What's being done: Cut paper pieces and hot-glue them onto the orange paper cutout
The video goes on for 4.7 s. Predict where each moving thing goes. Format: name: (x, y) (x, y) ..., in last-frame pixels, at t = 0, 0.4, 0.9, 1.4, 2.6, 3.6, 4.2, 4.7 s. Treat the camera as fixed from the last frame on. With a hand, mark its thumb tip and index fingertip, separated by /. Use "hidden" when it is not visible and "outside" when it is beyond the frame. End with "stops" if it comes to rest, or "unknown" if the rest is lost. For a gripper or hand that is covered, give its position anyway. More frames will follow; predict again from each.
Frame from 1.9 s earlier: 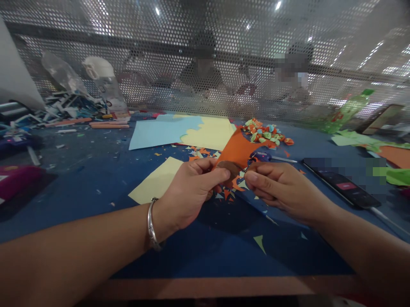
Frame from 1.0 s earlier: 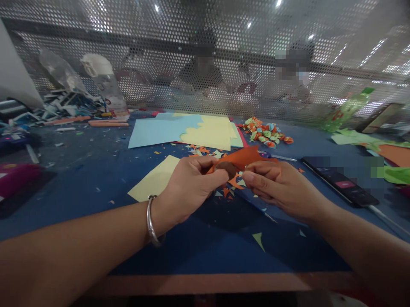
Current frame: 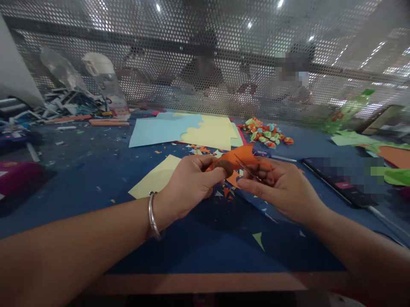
orange paper sheet with round holes: (240, 159) (237, 176) (237, 163) (235, 155) (239, 154) (245, 160) stops
small brown cardboard disc: (224, 169) (231, 175) (227, 166) (219, 159) (222, 160) (230, 170) stops
left hand: (230, 172)/(228, 174) (241, 181)/(237, 181) (243, 167)/(235, 167) (232, 156)/(226, 154) (231, 157)/(227, 154) (242, 169)/(232, 170) stops
right hand: (234, 182)/(237, 175) (236, 176)/(240, 176) (239, 172)/(245, 179) (243, 164)/(239, 185) (247, 165)/(246, 186) stops

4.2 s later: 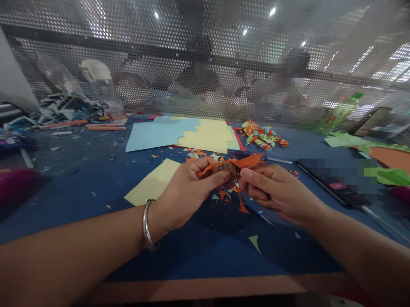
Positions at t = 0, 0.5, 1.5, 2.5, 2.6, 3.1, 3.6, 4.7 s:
orange paper sheet with round holes: (238, 163) (237, 163) (234, 163) (231, 164) (229, 169) (226, 184) (226, 186) (227, 188)

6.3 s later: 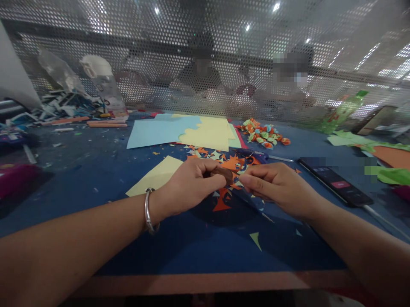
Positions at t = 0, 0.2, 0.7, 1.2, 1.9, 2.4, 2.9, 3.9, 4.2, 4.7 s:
small brown cardboard disc: (222, 176) (222, 175) (222, 176) (225, 174) (225, 173) (233, 182) (249, 191) hidden hidden (252, 190)
small dark thread snips: (240, 175) (240, 175) (240, 174) (244, 168) (249, 176) (250, 170) (258, 177) (256, 176) (254, 190) (256, 180)
orange paper circle: hidden hidden hidden hidden (221, 188) (218, 182) (215, 176) (238, 190) (241, 201) (240, 203)
left hand: (223, 181)/(227, 187) (222, 180)/(225, 187) (223, 182)/(229, 186) (236, 177)/(221, 183) (232, 173)/(215, 189) (239, 187)/(216, 198) (225, 165)/(215, 174) (237, 189)/(233, 185) (206, 149)/(206, 150) (174, 155)/(176, 155)
right hand: (237, 177)/(253, 196) (237, 177)/(253, 195) (237, 175)/(253, 193) (236, 173)/(249, 182) (239, 177)/(257, 184) (237, 178)/(244, 183) (249, 188)/(259, 190) (241, 184)/(249, 191) (242, 196)/(261, 201) (249, 184)/(260, 187)

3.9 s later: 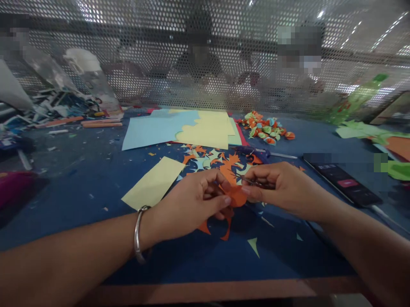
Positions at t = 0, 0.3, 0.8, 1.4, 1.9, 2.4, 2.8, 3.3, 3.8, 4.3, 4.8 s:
small dark thread snips: (255, 182) (254, 194) (256, 182) (255, 183) (253, 183) (261, 191) stops
orange paper circle: (236, 196) (240, 205) stops
light blue paper sheet with scalloped edge: (154, 130) (154, 130) (154, 130) (159, 125) (185, 109) (255, 142) (234, 127) (216, 118) (216, 142) (228, 150) (176, 106)
left hand: (234, 196)/(230, 192) (201, 153)/(202, 153) (170, 158)/(173, 156) (159, 144)/(160, 131) (159, 121)/(167, 112) (198, 159)/(222, 149) (183, 146)/(210, 137) (156, 127)/(174, 118) (175, 127)/(185, 126) (218, 159)/(210, 161) (219, 142)/(215, 164)
right hand: (239, 191)/(248, 196) (240, 202)/(261, 206) (249, 186)/(261, 189) (250, 187)/(260, 188) (248, 188)/(262, 190) (257, 159)/(258, 182) (261, 149)/(261, 167) (303, 116)/(276, 135) (255, 149)/(255, 146) (249, 154)/(248, 152) (240, 165)/(245, 175)

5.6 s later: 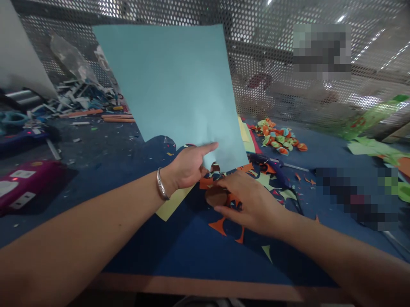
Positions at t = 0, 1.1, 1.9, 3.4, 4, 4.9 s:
light blue paper sheet with scalloped edge: (179, 90) (218, 146) (214, 142) (215, 142) (218, 150) (223, 144)
larger brown cardboard disc: (217, 196) (236, 174) (236, 169) (253, 160) (236, 175) (231, 166)
left hand: (219, 145)/(222, 147) (228, 156)/(232, 163) (236, 174)/(232, 171) (229, 149)/(233, 146) (238, 160)/(249, 169) (226, 171)/(226, 165)
right hand: (217, 206)/(214, 189) (239, 184)/(235, 167) (244, 175)/(247, 155) (259, 161)/(258, 160) (244, 172)/(238, 172) (248, 168)/(247, 166)

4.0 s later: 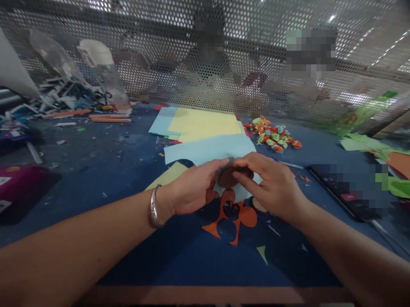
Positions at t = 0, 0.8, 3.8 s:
light blue paper sheet with scalloped edge: (210, 150) (215, 143) (197, 150)
larger brown cardboard disc: (229, 176) (223, 166) (215, 153)
left hand: (232, 160)/(243, 169) (220, 171)/(219, 165) (227, 152)/(219, 160)
right hand: (237, 172)/(231, 172) (241, 168)/(240, 166) (265, 191)/(265, 200)

